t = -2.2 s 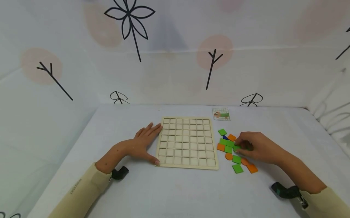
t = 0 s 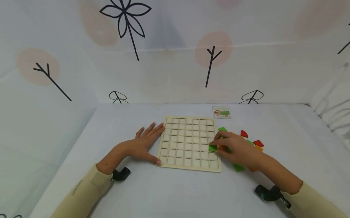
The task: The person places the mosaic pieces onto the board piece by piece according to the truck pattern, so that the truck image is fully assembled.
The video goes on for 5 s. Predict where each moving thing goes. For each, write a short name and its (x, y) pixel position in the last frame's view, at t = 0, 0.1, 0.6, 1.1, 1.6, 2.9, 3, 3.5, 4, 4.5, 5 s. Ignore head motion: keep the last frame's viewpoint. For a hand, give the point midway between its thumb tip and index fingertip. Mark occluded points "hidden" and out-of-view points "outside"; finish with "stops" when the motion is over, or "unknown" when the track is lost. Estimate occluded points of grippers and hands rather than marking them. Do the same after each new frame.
green square tile: (230, 142) (230, 142) (230, 142) (231, 141) (214, 139) (212, 140) stops
green square tile: (223, 140) (223, 140) (223, 140) (223, 140) hidden (221, 140) (221, 140) (209, 142) (204, 147) stops
right hand: (218, 149) (217, 151) (236, 142) (235, 143) (220, 138) (226, 141) (226, 142) (215, 142) (210, 146) (227, 144) (232, 151)

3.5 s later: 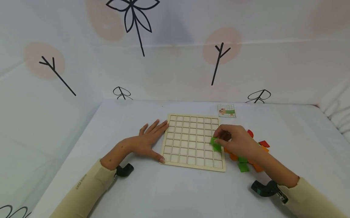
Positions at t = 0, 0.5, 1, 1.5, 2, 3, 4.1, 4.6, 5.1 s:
green square tile: (214, 141) (208, 146) stops
green square tile: (235, 150) (235, 150) (235, 150) (235, 149) (225, 137) (209, 139) stops
green square tile: (227, 129) (227, 129) (227, 129) (227, 129) hidden hidden (226, 128) (202, 141) (200, 145)
right hand: (220, 141) (215, 145) (233, 144) (238, 151) (230, 137) (214, 137) (231, 128) (209, 140) (205, 145)

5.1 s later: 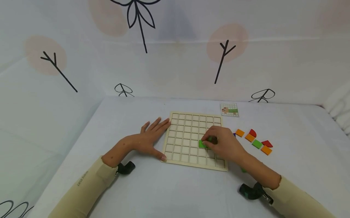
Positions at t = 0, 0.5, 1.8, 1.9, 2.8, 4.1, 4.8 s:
green square tile: hidden hidden (244, 160) (245, 160) (216, 138) (203, 137) (203, 137)
right hand: (208, 144) (223, 143) (252, 160) (253, 160) (221, 137) (225, 147) (244, 173)

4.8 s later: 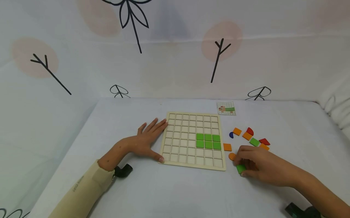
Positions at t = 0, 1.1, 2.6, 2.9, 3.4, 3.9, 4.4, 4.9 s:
green square tile: (241, 169) (218, 151) (192, 143) stops
green square tile: (254, 142) (254, 142) (254, 142) (254, 142) (255, 141) (255, 141) (251, 141) (220, 135)
right hand: (242, 172) (224, 152) (198, 142) (213, 140) (255, 141) (259, 143) (258, 143) (228, 136)

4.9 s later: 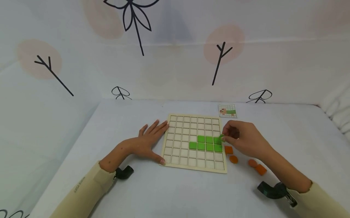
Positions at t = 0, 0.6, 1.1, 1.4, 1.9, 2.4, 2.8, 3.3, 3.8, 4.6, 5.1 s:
green square tile: (221, 137) (196, 136) (193, 138) stops
orange square tile: (238, 134) (238, 134) (238, 134) (238, 134) (238, 133) (238, 133) (216, 133) (185, 139) (184, 145) stops
right hand: (229, 138) (202, 134) (197, 136) (204, 134) (236, 132) (240, 134) (221, 133) (191, 139) (190, 144) (249, 142) (247, 145)

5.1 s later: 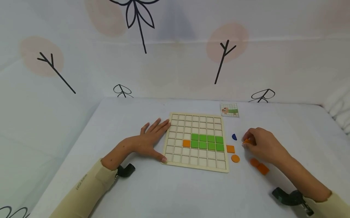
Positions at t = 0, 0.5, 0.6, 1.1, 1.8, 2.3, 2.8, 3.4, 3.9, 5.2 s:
orange square tile: (247, 141) (208, 137) (200, 137) (180, 139) (179, 143) (179, 143) (179, 143) (179, 143) (179, 143) hidden
orange square tile: (231, 149) (231, 149) (231, 149) (231, 149) (231, 149) (231, 149) (231, 148) (233, 144) (230, 143) (171, 142)
right hand: (249, 144) (212, 137) (205, 138) (184, 139) (193, 141) (231, 145) (235, 151) (237, 147) (234, 144) (177, 140)

